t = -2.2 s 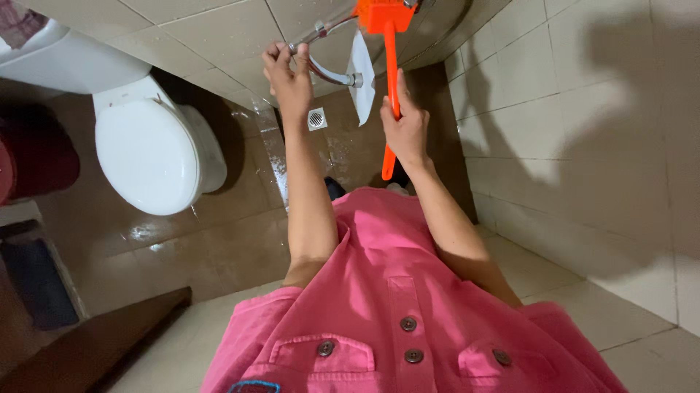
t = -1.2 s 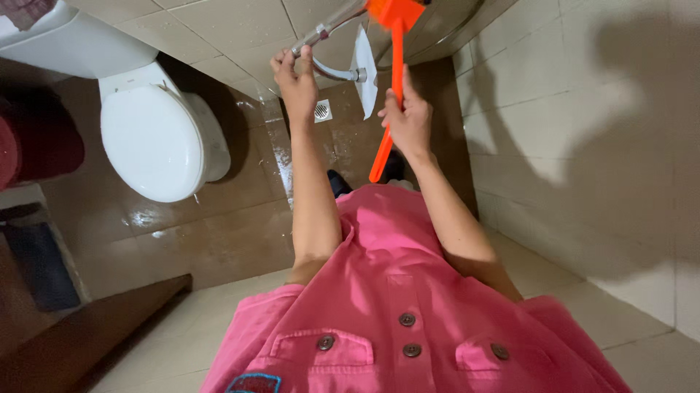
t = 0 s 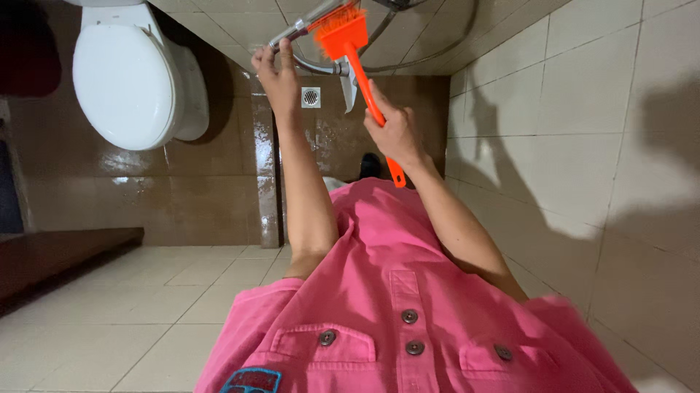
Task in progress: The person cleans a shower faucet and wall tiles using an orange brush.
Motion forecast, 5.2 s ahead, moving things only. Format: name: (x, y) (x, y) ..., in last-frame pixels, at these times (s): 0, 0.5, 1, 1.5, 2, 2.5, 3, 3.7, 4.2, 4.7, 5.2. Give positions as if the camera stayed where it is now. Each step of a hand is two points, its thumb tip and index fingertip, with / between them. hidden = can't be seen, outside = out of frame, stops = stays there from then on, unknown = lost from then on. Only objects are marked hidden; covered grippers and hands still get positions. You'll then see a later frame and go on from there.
orange long-handled scrub brush: (362, 81) (359, 77) (357, 71) (333, 75) (353, 68) (364, 47) (336, 57) (349, 69) (340, 67) (372, 68) (363, 78)
left hand: (284, 42)/(286, 44) (282, 40)/(281, 40) (277, 29)/(274, 32) (282, 24)/(279, 21) (304, 37)/(293, 22) (314, 47)/(300, 28) (314, 46)/(303, 26) (317, 45)/(307, 28) (319, 42)/(308, 25) (318, 39)/(308, 28) (309, 37)/(299, 29)
right hand: (370, 117)/(375, 81) (365, 112)/(372, 76) (356, 100)/(366, 66) (335, 115)/(343, 82) (346, 100)/(363, 67) (355, 73)/(375, 39) (336, 96)/(347, 57) (346, 107)/(360, 73) (342, 108)/(351, 74) (362, 105)/(382, 73) (358, 114)/(373, 84)

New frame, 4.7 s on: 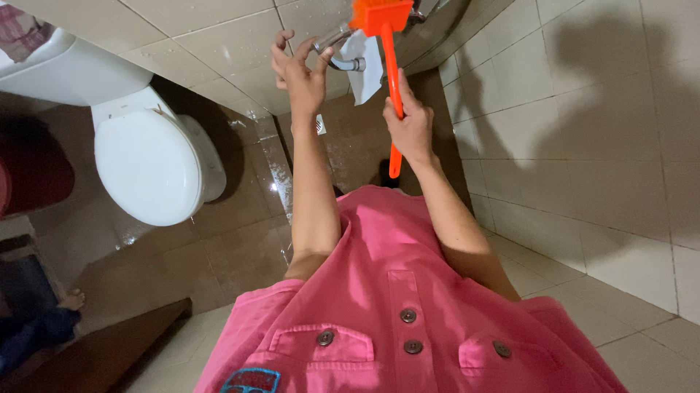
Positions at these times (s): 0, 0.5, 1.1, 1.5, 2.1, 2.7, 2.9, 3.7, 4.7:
orange long-handled scrub brush: (392, 66) (384, 78) (381, 88) (379, 89) (400, 88) (416, 82) (413, 80) (402, 60) outside
left hand: (333, 53)/(321, 46) (324, 54)/(312, 49) (309, 57)/(298, 57) (299, 59)/(282, 55) (274, 48)/(263, 41) (332, 62)/(292, 61) (370, 70)/(354, 63) (404, 80)/(406, 76) (467, 26)/(469, 21)
right hand: (388, 103)/(402, 68) (386, 113)/(395, 81) (383, 122)/(390, 89) (382, 120)/(388, 87) (396, 117)/(407, 91) (411, 111)/(416, 99) (410, 111)/(415, 100) (400, 91)/(402, 74) (464, 66)/(457, 54)

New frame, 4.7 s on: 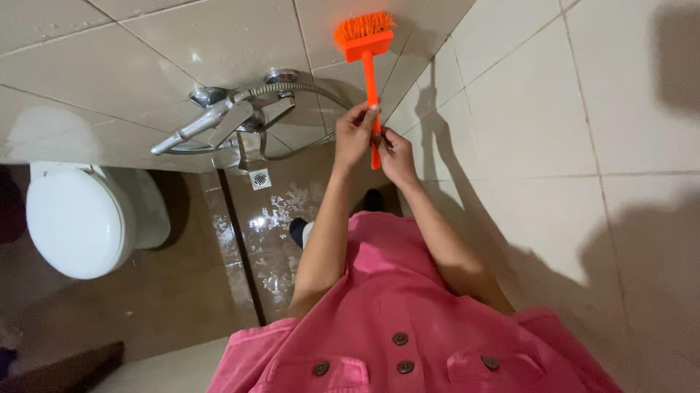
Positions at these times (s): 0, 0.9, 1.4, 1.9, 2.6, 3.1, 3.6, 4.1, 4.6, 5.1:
orange long-handled scrub brush: (371, 81) (372, 76) (370, 59) (364, 55) (363, 56) (366, 56) (369, 62) (365, 58) (363, 58) (355, 64)
left hand: (375, 109)/(378, 103) (376, 109)/(377, 112) (373, 96)/(374, 99) (370, 96)/(371, 100) (370, 100)/(372, 99) (373, 100)/(374, 99) (375, 101)/(375, 102) (373, 95)/(374, 96) (367, 97)/(368, 100) (359, 107)/(358, 102)
right hand: (380, 139)/(373, 128) (378, 130)/(372, 124) (375, 122)/(371, 116) (374, 125)/(370, 119) (376, 124)/(370, 116) (376, 123)/(372, 116) (378, 125)/(374, 117) (378, 122)/(371, 114) (366, 124)/(359, 122) (359, 127)/(353, 118)

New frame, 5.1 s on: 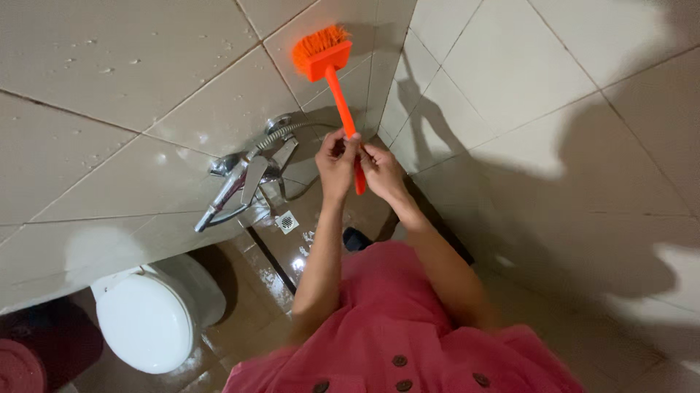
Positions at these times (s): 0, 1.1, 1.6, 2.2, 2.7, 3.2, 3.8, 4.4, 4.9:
orange long-handled scrub brush: (339, 98) (328, 117) (328, 116) (319, 121) (325, 123) (324, 123) (334, 84) (331, 92) (330, 93)
left hand: (355, 136)/(353, 131) (344, 149)/(345, 148) (342, 148)/(343, 146) (333, 151)/(335, 151) (337, 151)/(337, 147) (337, 150)/(338, 150) (347, 124)/(344, 122) stops
right hand: (361, 152)/(353, 146) (351, 161)/(344, 156) (347, 161)/(340, 163) (343, 166)/(336, 170) (343, 165)/(335, 168) (345, 166)/(337, 162) (353, 138)/(347, 139) (353, 143)/(345, 139) (352, 144)/(345, 141)

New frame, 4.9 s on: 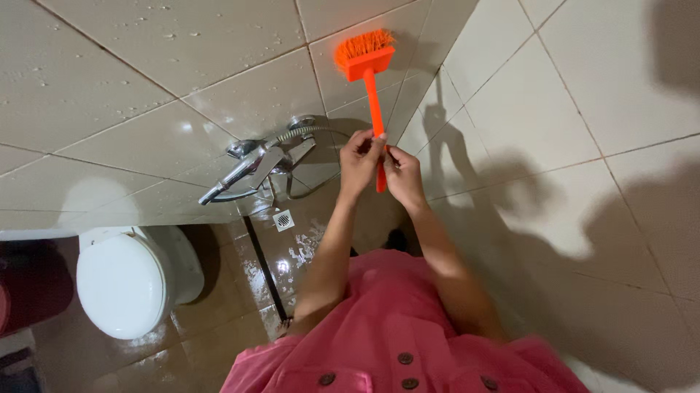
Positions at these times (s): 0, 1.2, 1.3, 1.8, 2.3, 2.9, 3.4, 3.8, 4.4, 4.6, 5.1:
orange long-handled scrub brush: (373, 100) (372, 103) (373, 104) (372, 113) (372, 108) (379, 111) (379, 120) (377, 127) (370, 116) stops
left hand: (382, 136)/(382, 135) (379, 138)/(380, 137) (380, 140)/(381, 138) (379, 144)/(380, 141) (380, 146)/(381, 144) (387, 149)/(388, 145) (388, 153)/(388, 150) (385, 162)/(383, 159) (379, 151)/(378, 147) stops
right hand: (384, 153)/(377, 149) (382, 153)/(375, 155) (383, 156)/(376, 154) (382, 160)/(374, 157) (382, 161)/(375, 160) (390, 161)/(385, 161) (389, 168)/(381, 166) (387, 174)/(382, 180) (381, 164)/(375, 169) (381, 164)/(375, 172) (380, 164)/(372, 162)

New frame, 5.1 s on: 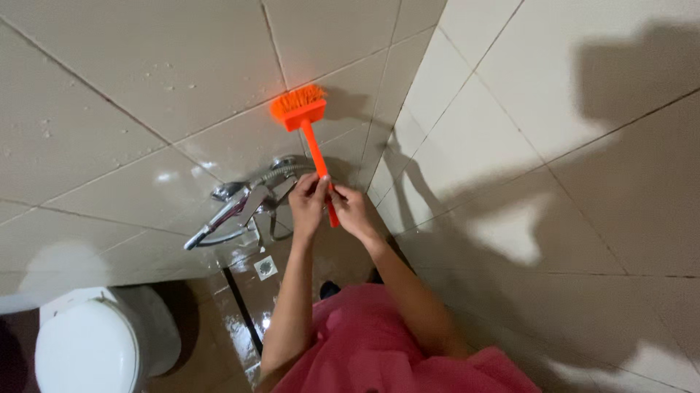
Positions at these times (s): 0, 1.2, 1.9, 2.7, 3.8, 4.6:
orange long-handled scrub brush: (314, 146) (318, 154) (319, 152) (322, 146) (351, 134) (376, 144)
left hand: (325, 178)/(325, 176) (328, 182)/(328, 179) (328, 178)/(329, 176) (331, 172)/(331, 173) (359, 159)/(364, 164) (381, 163)/(386, 165)
right hand: (333, 191)/(327, 191) (337, 197)/(331, 197) (337, 192)/(331, 192) (341, 190)/(331, 187) (362, 174)/(356, 176) (387, 178)/(381, 175)

